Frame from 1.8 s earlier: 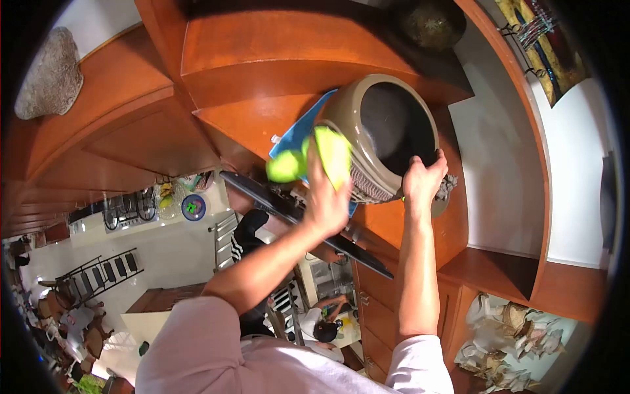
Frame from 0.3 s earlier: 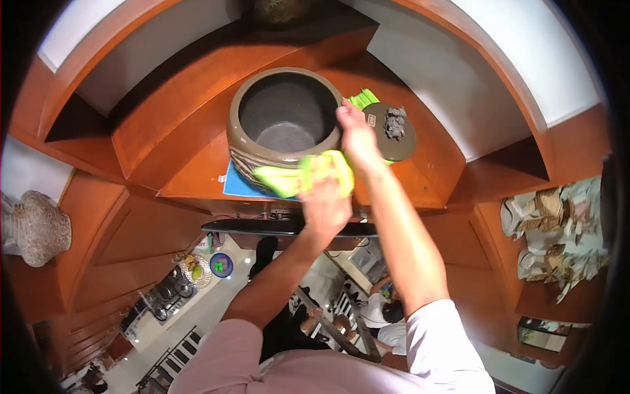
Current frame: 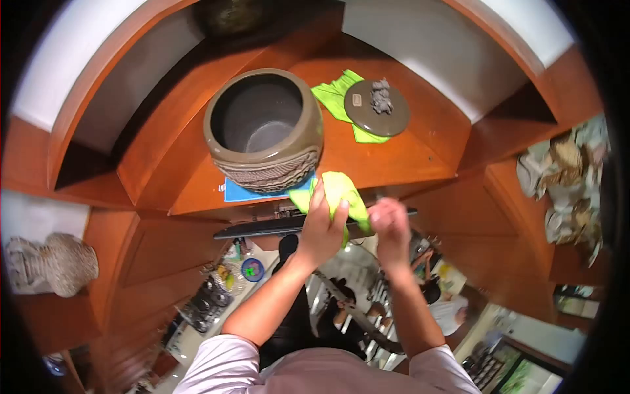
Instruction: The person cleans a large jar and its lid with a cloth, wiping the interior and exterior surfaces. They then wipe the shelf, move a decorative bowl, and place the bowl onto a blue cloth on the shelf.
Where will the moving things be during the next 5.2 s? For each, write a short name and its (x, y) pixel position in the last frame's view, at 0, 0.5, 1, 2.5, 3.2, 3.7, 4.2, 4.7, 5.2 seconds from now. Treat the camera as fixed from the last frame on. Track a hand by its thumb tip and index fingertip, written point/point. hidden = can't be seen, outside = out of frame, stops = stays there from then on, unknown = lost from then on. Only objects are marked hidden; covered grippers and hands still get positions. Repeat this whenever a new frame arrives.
lime green cloth: (335, 197) (303, 155) (318, 146) (282, 184) (311, 119) (295, 78) (332, 148) (309, 159) (302, 105)
left hand: (345, 205)/(340, 184) (215, 198)/(196, 179) (224, 137)/(213, 139) (212, 134)/(217, 122) (219, 128)/(223, 113) (221, 126)/(224, 112) (238, 154)/(243, 159) (206, 131)/(215, 116) (212, 120)/(221, 107)
right hand: (377, 215)/(380, 200) (250, 176)/(270, 153) (284, 168)/(306, 146) (235, 196)/(237, 178) (315, 102)/(319, 98) (287, 71)/(285, 79) (308, 153)/(323, 132) (264, 168)/(286, 141) (301, 95)/(296, 101)

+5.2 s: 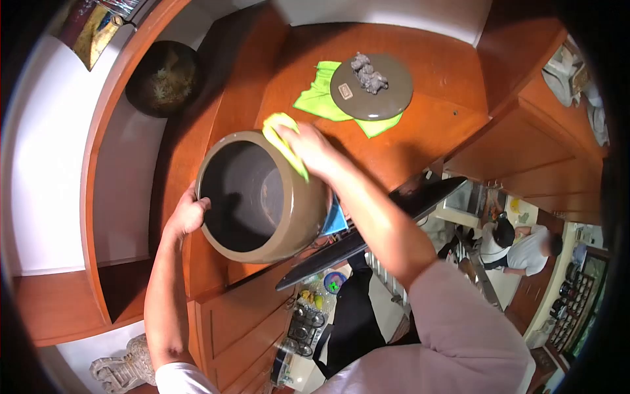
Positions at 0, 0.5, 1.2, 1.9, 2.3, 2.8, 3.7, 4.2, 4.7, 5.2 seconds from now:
large brown ceramic jar: (262, 197) (260, 197) (264, 196) (222, 247) (249, 225) (251, 224) (241, 221) (234, 219) (269, 200) (278, 196)
lime green cloth: (283, 140) (336, 187) (250, 275) (234, 276) (325, 239) (308, 259) (240, 260) (271, 253) (312, 257) (337, 176)
left hand: (208, 202)/(211, 182) (203, 196)/(206, 189) (204, 188)/(206, 185) (231, 279)/(234, 264) (314, 247)/(317, 235) (313, 263)/(300, 257) (258, 272)/(244, 257) (290, 262)/(276, 258) (243, 260)/(236, 248) (325, 186)/(289, 186)
right hand: (275, 132)/(276, 137) (328, 170)/(323, 166) (275, 262)/(266, 261) (265, 263)/(259, 243) (246, 200)/(240, 165) (247, 197)/(246, 170) (252, 197)/(245, 177) (272, 188)/(273, 166) (332, 251)/(324, 246) (337, 179)/(332, 180)

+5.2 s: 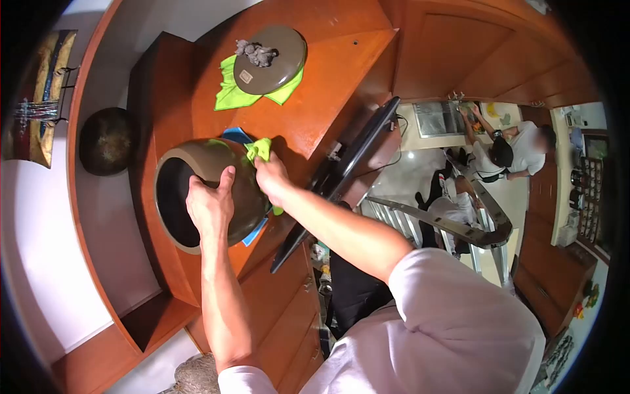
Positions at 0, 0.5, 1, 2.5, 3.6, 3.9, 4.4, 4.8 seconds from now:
large brown ceramic jar: (210, 192) (205, 185) (200, 179) (199, 196) (204, 189) stops
lime green cloth: (260, 153) (259, 169) (245, 168) (227, 190) (239, 139) (242, 170) (274, 214) (245, 142)
left hand: (230, 168)/(209, 181) (211, 246)/(188, 231) (212, 221)/(193, 206) (214, 252)/(183, 250) (206, 229)/(193, 242) (204, 230)/(192, 242) (200, 227)/(192, 241) (200, 227)/(189, 240)
right hand: (259, 155)/(260, 157) (247, 177)/(259, 161) (226, 198)/(225, 167) (218, 224)/(208, 194) (238, 156)/(231, 142) (224, 194)/(218, 172) (283, 219)/(283, 203) (248, 153)/(251, 147)

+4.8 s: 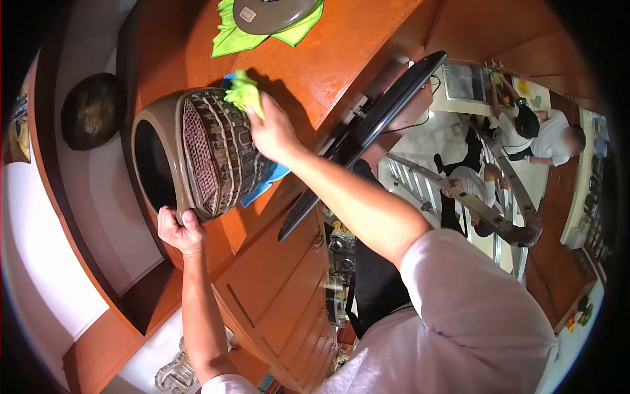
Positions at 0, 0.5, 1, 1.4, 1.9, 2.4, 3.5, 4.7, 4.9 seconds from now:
large brown ceramic jar: (202, 153) (202, 157) (199, 156) (200, 156) (198, 155) (196, 154) (166, 168) (152, 169) (150, 167)
lime green cloth: (244, 94) (238, 224) (243, 214) (263, 178) (269, 177) (234, 193) (235, 145) (204, 127) (205, 136)
right hand: (248, 108)/(252, 99) (237, 210)/(226, 213) (242, 199)/(229, 203) (271, 154)/(273, 152) (272, 173)/(270, 162) (236, 209)/(226, 186) (240, 164)/(229, 134) (184, 184)/(170, 170) (178, 184)/(171, 169)

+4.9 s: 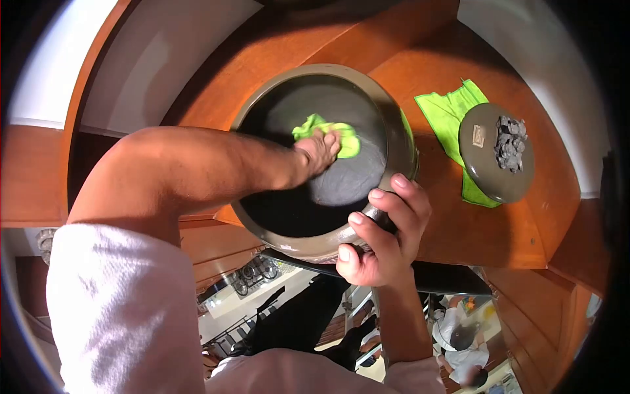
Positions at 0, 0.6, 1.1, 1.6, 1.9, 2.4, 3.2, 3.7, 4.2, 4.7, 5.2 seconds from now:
large brown ceramic jar: (323, 163) (319, 162) (316, 161) (317, 159) (316, 160) (323, 160) (318, 160) (323, 162) (318, 170) (338, 181) (338, 181)
lime green cloth: (330, 135) (318, 159) (350, 201) (366, 168) (333, 182) (348, 148) (328, 186) (336, 165) (346, 135) (299, 173) (407, 346)
left hand: (320, 160)/(333, 142) (308, 137)/(305, 134) (350, 188)/(362, 185) (339, 163)/(354, 148) (306, 169)/(315, 159) (340, 126)/(337, 127) (304, 179)/(312, 164) (351, 224)/(354, 222) (340, 159)/(367, 144) (236, 300)/(250, 268) (355, 386)/(362, 370)
right hand: (341, 244)/(351, 219) (341, 246)/(351, 221) (344, 245)/(350, 220) (347, 248)/(350, 223) (348, 247)/(350, 223) (349, 245)/(350, 222) (351, 244)/(350, 222) (352, 244)/(353, 225) (351, 239)/(356, 220) (360, 335)/(387, 287) (418, 371)/(420, 362)

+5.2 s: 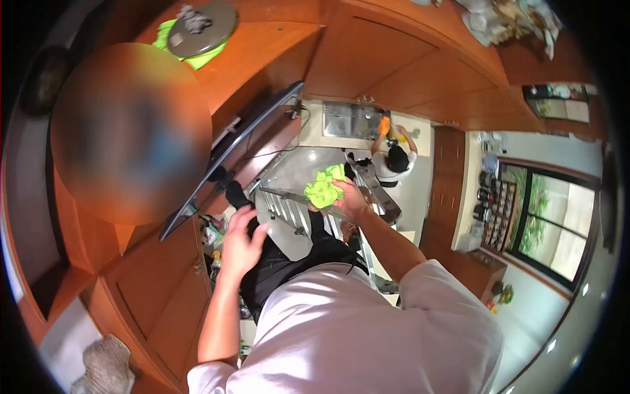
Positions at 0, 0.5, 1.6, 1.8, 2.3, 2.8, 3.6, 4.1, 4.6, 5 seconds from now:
lime green cloth: (326, 186) (384, 185) (365, 190) (364, 192) (319, 170) (319, 170) (319, 170) hidden hidden hidden
lime green cloth: (172, 41) (172, 41) (172, 41) (172, 41) (172, 41) (183, 40) (53, 166) (100, 106) (112, 134) (131, 178)
round jar lid with figurine handle: (202, 30) hidden (204, 27) (203, 28) (274, 14) (265, 11) stops
left hand: (264, 228)/(254, 212) (233, 255)/(226, 249) (204, 8)/(170, 14) (197, 8)/(178, 9) outside (200, 37)/(183, 37) (14, 172)/(24, 154) (93, 124)/(91, 121) (90, 119)/(93, 121) (120, 166)/(126, 167)
right hand: (334, 180)/(328, 175) (394, 181)/(388, 176) (370, 189)/(371, 189) (369, 188)/(370, 189) (364, 183)/(367, 183) (314, 182)/(317, 180) (204, 67)/(217, 47) (202, 70)/(213, 51) stops

